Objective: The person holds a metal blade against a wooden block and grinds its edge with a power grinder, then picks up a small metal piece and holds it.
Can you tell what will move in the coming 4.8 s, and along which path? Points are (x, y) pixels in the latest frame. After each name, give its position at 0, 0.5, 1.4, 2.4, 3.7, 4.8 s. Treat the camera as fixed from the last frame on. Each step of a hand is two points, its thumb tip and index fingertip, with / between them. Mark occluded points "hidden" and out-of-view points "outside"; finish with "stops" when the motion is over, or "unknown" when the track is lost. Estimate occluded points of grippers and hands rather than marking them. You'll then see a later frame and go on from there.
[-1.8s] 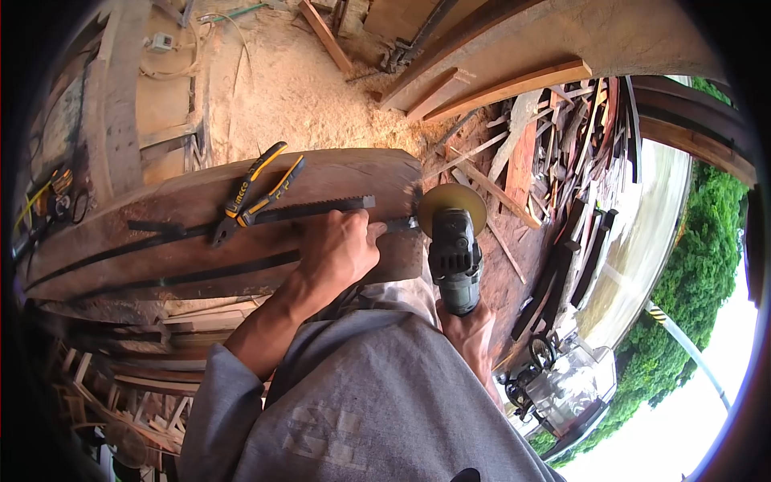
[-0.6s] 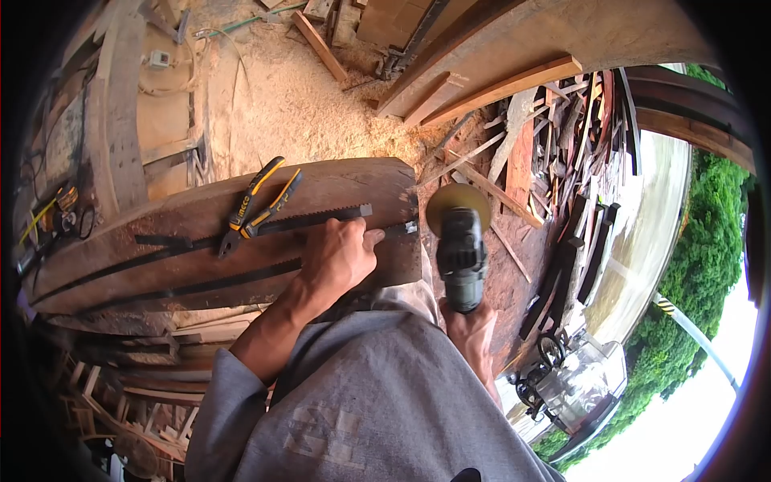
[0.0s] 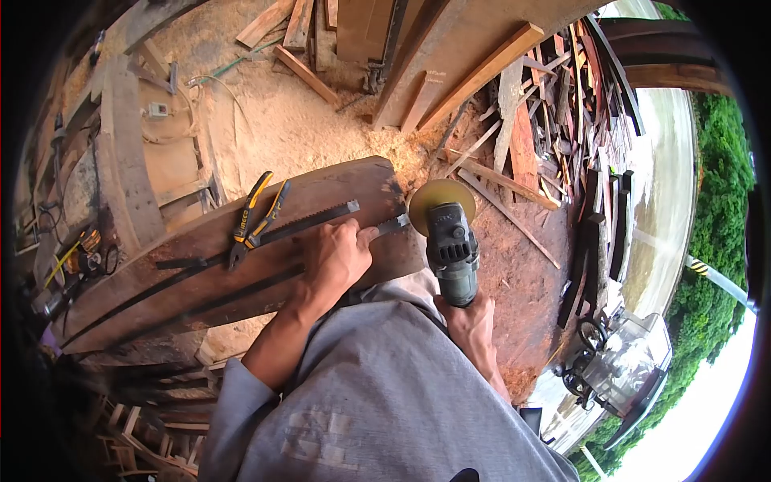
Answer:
cordless angle grinder: (452, 249) (510, 256) (472, 263) stops
long dark band saw blade: (253, 288) (254, 287) (276, 290) (274, 290) (275, 289) (267, 293)
left hand: (371, 225)/(351, 239) (375, 230)/(357, 245) (379, 236)/(367, 245) stops
right hand: (443, 295)/(452, 286) (484, 287)/(484, 274) (474, 306)/(464, 296) stops

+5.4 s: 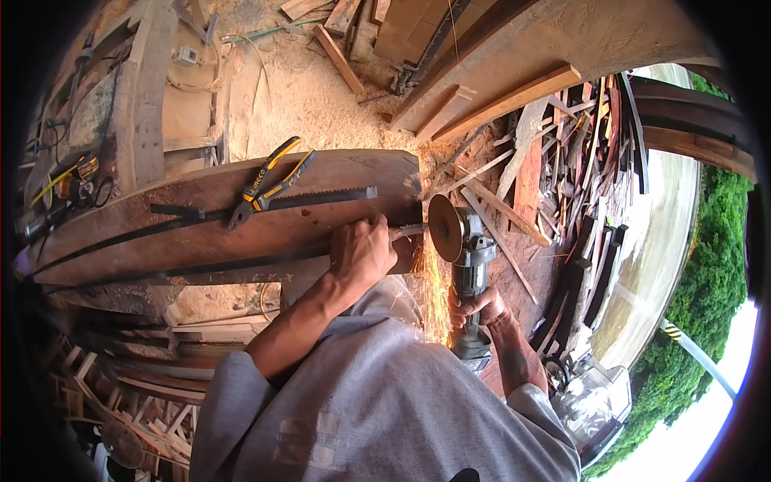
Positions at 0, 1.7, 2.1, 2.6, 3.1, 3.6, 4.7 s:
cordless angle grinder: (470, 265) (467, 268) (468, 276) (495, 285) (518, 296) (493, 304) (443, 296)
long dark band saw blade: (259, 261) (252, 262) (252, 262) (257, 287) (225, 391) (231, 298) (253, 275)
left hand: (391, 230)/(379, 230) (387, 237)/(380, 228) (390, 227)/(379, 229) (393, 239)/(369, 253) (343, 287)/(327, 291) (382, 248)/(367, 251) (377, 238)/(365, 241)
right hand: (470, 308)/(457, 298) (469, 308)/(457, 301) (466, 317)/(455, 308) (475, 314)/(474, 307) (498, 314)/(496, 314) (467, 333)/(474, 330) (428, 333)/(440, 327)

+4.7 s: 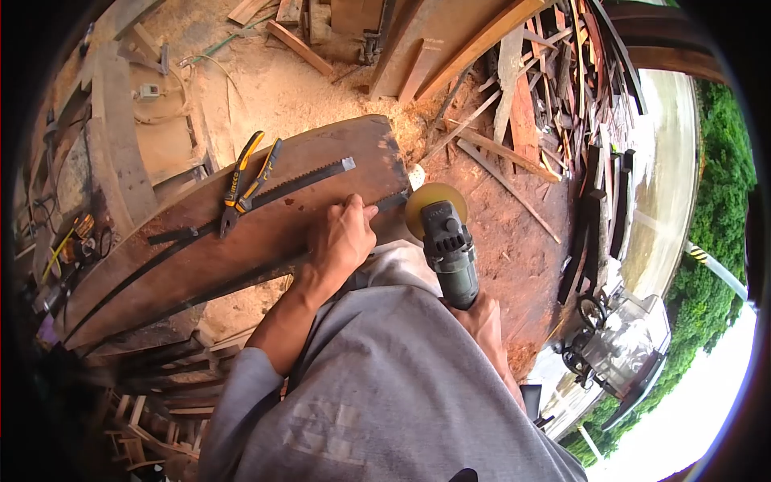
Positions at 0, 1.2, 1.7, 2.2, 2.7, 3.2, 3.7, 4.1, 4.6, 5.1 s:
cordless angle grinder: (451, 253) (450, 248) (450, 249) (449, 250) (451, 248) (451, 244) (452, 240) (461, 238) (470, 236) (480, 233)
right hand: (442, 295)/(456, 286) (446, 288)/(463, 281) (447, 289)/(463, 282) (447, 287)/(465, 282) (451, 287)/(467, 281) (453, 284)/(467, 279) (456, 283)/(469, 276) unknown

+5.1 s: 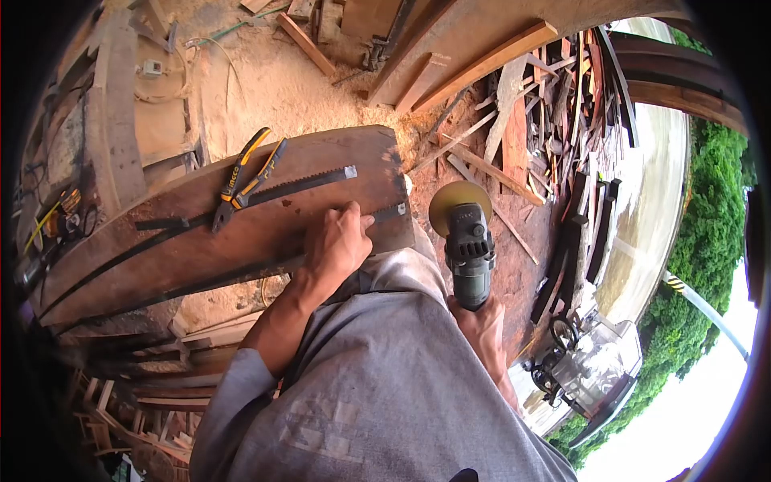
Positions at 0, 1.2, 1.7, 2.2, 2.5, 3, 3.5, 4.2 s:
cordless angle grinder: (469, 252) hidden (438, 227) (437, 225) (437, 224) (438, 225) stops
long dark band saw blade: (253, 272) (241, 271) stops

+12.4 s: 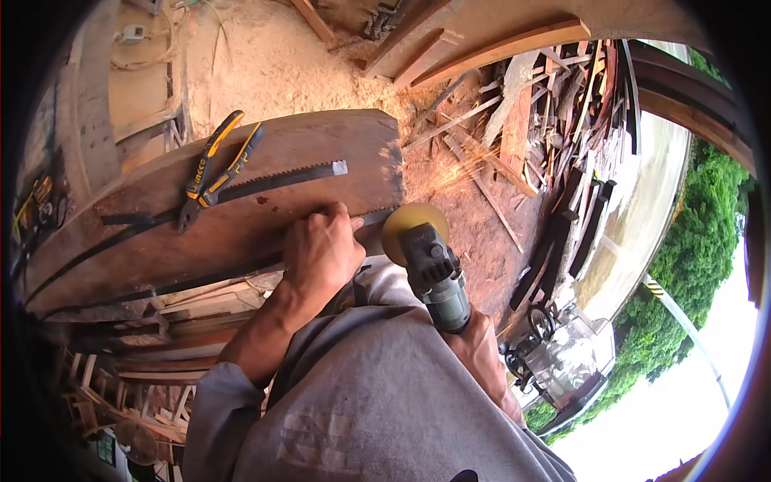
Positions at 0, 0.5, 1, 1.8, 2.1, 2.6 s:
cordless angle grinder: hidden hidden (488, 282) (423, 287) (416, 281) (412, 278)
long dark band saw blade: (235, 270) (234, 275) (233, 269) (215, 273) stops

